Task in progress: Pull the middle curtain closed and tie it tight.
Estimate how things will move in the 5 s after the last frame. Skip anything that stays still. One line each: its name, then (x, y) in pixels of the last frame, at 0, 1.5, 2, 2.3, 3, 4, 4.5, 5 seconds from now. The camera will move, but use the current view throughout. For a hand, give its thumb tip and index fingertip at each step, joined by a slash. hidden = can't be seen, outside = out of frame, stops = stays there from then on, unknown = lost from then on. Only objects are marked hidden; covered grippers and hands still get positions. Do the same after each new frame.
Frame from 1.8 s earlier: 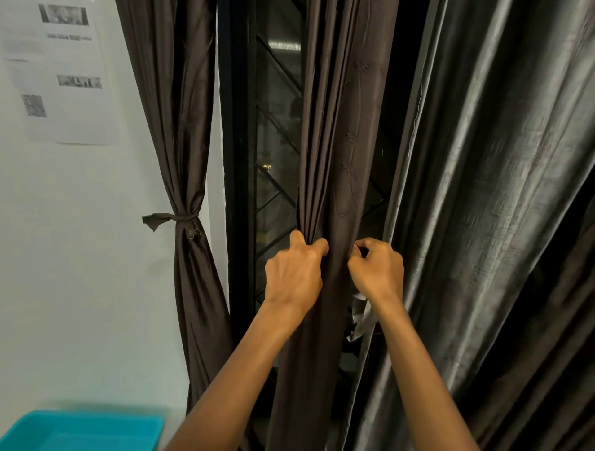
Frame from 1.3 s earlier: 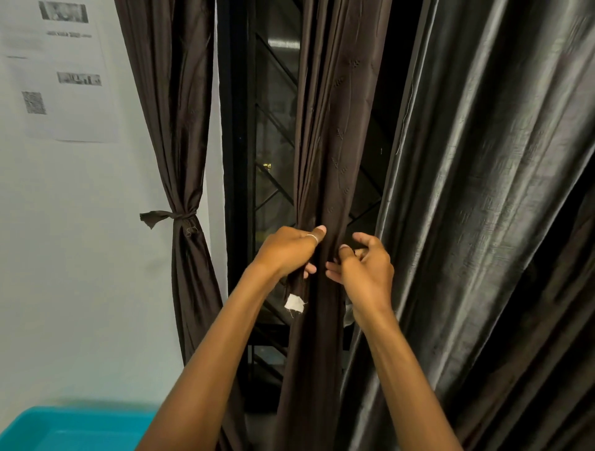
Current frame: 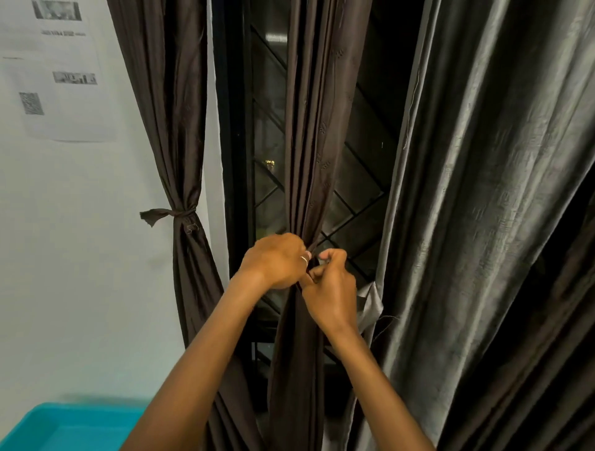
narrow brown curtain: (306, 223) (297, 217) (295, 221) (291, 219) (306, 218) (308, 223) (301, 220) (316, 222)
left hand: (309, 254)/(301, 265) (290, 249)/(294, 258) (287, 247)/(294, 252) (283, 240)/(285, 244) (296, 235)/(299, 239) (285, 240)/(282, 241) (275, 236)/(272, 240) (283, 239)/(283, 273)
right hand: (300, 272)/(318, 257) (304, 254)/(293, 235) (300, 257)/(290, 243) (295, 259)/(295, 222) (308, 250)/(313, 249) (341, 248)/(343, 249) (330, 247)/(333, 251) (339, 257)/(347, 242)

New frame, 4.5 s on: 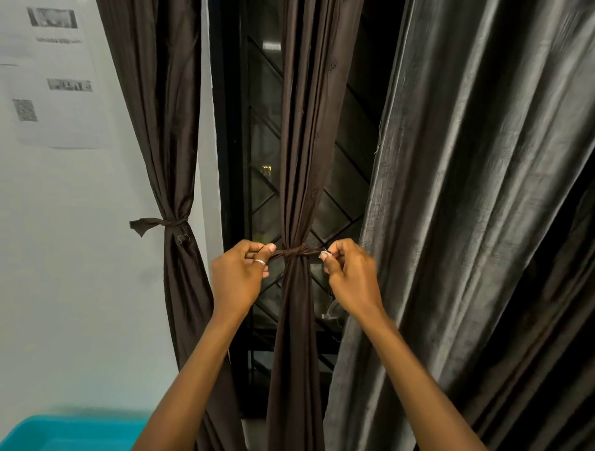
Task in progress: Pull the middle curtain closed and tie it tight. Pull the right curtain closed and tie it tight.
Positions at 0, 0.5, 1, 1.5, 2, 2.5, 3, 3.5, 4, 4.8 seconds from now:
narrow brown curtain: (297, 228) (311, 229) stops
silver-grey curtain: (453, 228) (453, 228) (453, 228) (453, 228) (441, 244) (428, 270) (437, 274) (477, 292) (471, 292) (478, 301)
left hand: (270, 244)/(268, 249) (278, 247)/(278, 282) (340, 273)/(339, 292) (357, 240)/(345, 239) (348, 256)/(350, 264) (379, 297)/(370, 310) (367, 296)/(359, 312) (380, 321)/(374, 344) (367, 324)/(365, 353) (404, 318)/(394, 342)
right hand: (326, 256)/(329, 260) (335, 265)/(344, 250) (389, 278)/(389, 267) (378, 235)/(393, 215) (366, 262)/(368, 275) (371, 305)/(362, 306) (361, 332)/(356, 314) (414, 307)/(435, 293) (425, 312)/(439, 326) (394, 343)/(386, 331)

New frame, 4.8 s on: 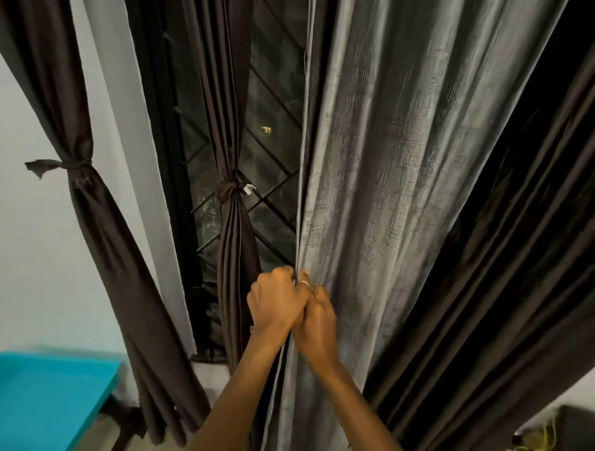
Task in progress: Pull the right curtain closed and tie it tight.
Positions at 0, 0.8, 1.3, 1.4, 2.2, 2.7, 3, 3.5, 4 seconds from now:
silver-grey curtain: (358, 251) (349, 264) (354, 261) (351, 260) (356, 260) (364, 260) (364, 260) (382, 262) (385, 262)
left hand: (305, 269)/(290, 292) (301, 268)/(290, 294) (310, 273)/(296, 301) (310, 272)/(298, 302) (308, 270)/(298, 298) (313, 272)/(302, 302) (318, 270)/(310, 294) (344, 274)/(315, 308) (319, 279)/(310, 306)
right hand: (292, 292)/(293, 282) (358, 261)/(391, 253) (317, 287)/(315, 291) (315, 286)/(312, 291) (347, 287)/(348, 280) (369, 275)/(375, 282) (330, 283)/(328, 287) (325, 295)/(325, 294) (386, 298)/(419, 283)

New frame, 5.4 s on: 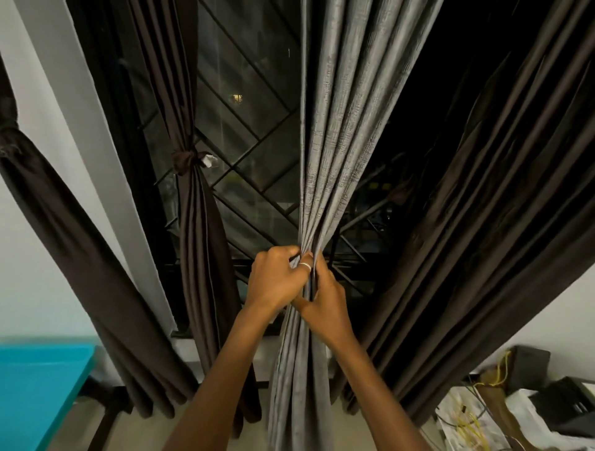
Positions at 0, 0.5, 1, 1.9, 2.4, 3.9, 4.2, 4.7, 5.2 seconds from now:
left hand: (309, 251)/(306, 269) (327, 243)/(306, 253) (313, 247)/(302, 270) (308, 247)/(291, 267) (307, 244)/(285, 262) (313, 243)/(302, 274) (331, 263)/(313, 288) (321, 259)/(295, 278) (301, 260)/(294, 265)
right hand: (288, 289)/(308, 241) (291, 276)/(299, 261) (349, 254)/(344, 238) (320, 246)/(313, 247) (328, 254)/(319, 250) (313, 272)/(346, 248) (303, 283)/(332, 250) (295, 292)/(327, 256) (301, 291)/(311, 279)

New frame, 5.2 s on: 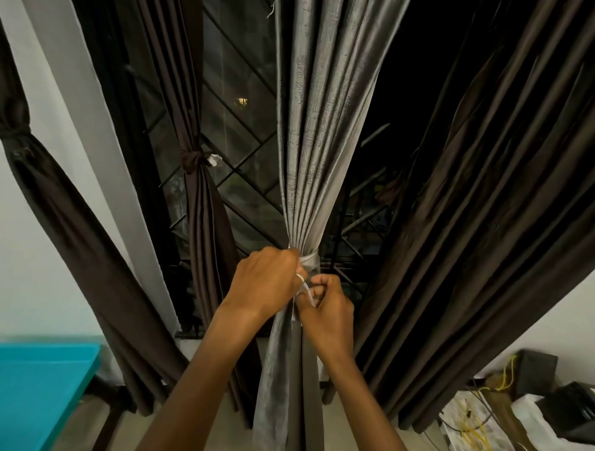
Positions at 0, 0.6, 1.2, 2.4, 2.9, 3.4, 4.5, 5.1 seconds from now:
silver-grey curtain: (307, 231) (307, 232) (304, 228) (295, 222) (301, 217) (307, 219) (307, 237) (309, 238)
left hand: (299, 260)/(292, 266) (308, 262)/(288, 278) (292, 260)/(301, 249) (291, 258)/(291, 271) (292, 241)/(291, 250) (299, 241)/(301, 252) (294, 262)/(295, 255) (277, 259)/(276, 249)
right hand: (300, 291)/(310, 280) (301, 290)/(311, 279) (312, 263)/(314, 263) (302, 270)/(294, 248) (292, 261)/(297, 228) (299, 269)/(300, 233) (324, 264)/(321, 254) (347, 262)/(344, 252)

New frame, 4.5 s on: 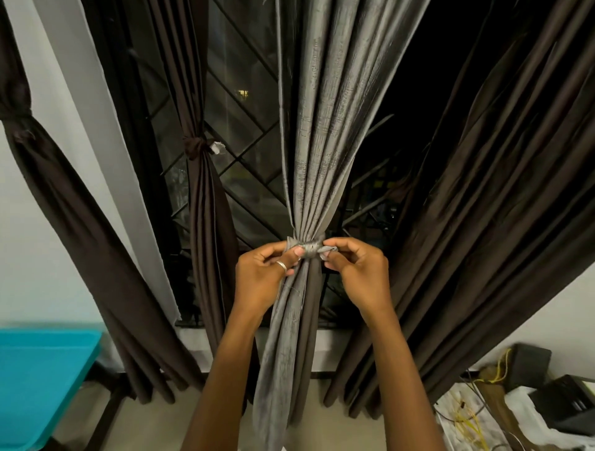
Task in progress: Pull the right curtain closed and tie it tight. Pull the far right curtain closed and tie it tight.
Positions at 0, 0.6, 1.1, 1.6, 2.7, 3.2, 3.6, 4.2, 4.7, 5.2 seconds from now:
silver-grey curtain: (310, 226) (311, 226) (315, 226) (317, 200) stops
wide dark brown curtain: (488, 228) (488, 228) (488, 228) (488, 228) (488, 228) (526, 189) (593, 177) (585, 200) outside (586, 183)
left hand: (297, 249)/(298, 242) (280, 245)/(279, 236) (286, 246)/(284, 238) (296, 248)/(295, 237) (378, 259)/(377, 250) (405, 231)/(404, 224) (454, 187)/(416, 180) (430, 177)/(419, 199) (401, 169)/(393, 188) (394, 168)/(380, 177)
right hand: (327, 251)/(324, 241) (349, 250)/(346, 239) (349, 253)/(348, 245) (347, 258)/(347, 249) (421, 245)/(421, 240) (437, 199)/(439, 211) unknown

